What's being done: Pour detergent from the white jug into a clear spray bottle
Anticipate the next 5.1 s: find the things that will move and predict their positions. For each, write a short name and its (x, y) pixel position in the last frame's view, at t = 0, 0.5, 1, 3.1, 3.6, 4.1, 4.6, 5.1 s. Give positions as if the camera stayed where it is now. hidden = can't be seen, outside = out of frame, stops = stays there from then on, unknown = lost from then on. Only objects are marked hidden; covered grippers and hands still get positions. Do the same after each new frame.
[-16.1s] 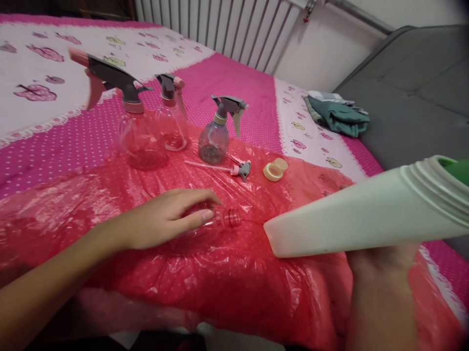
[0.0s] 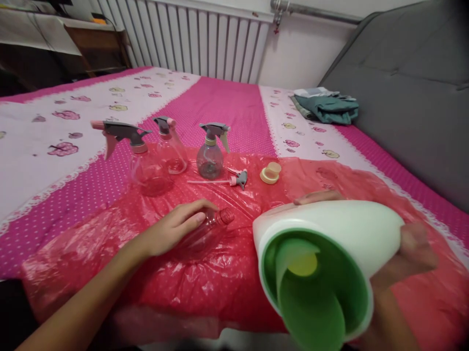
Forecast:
white detergent jug with green spout: (331, 246) (331, 247) hidden (341, 215) (336, 216) (336, 217) stops

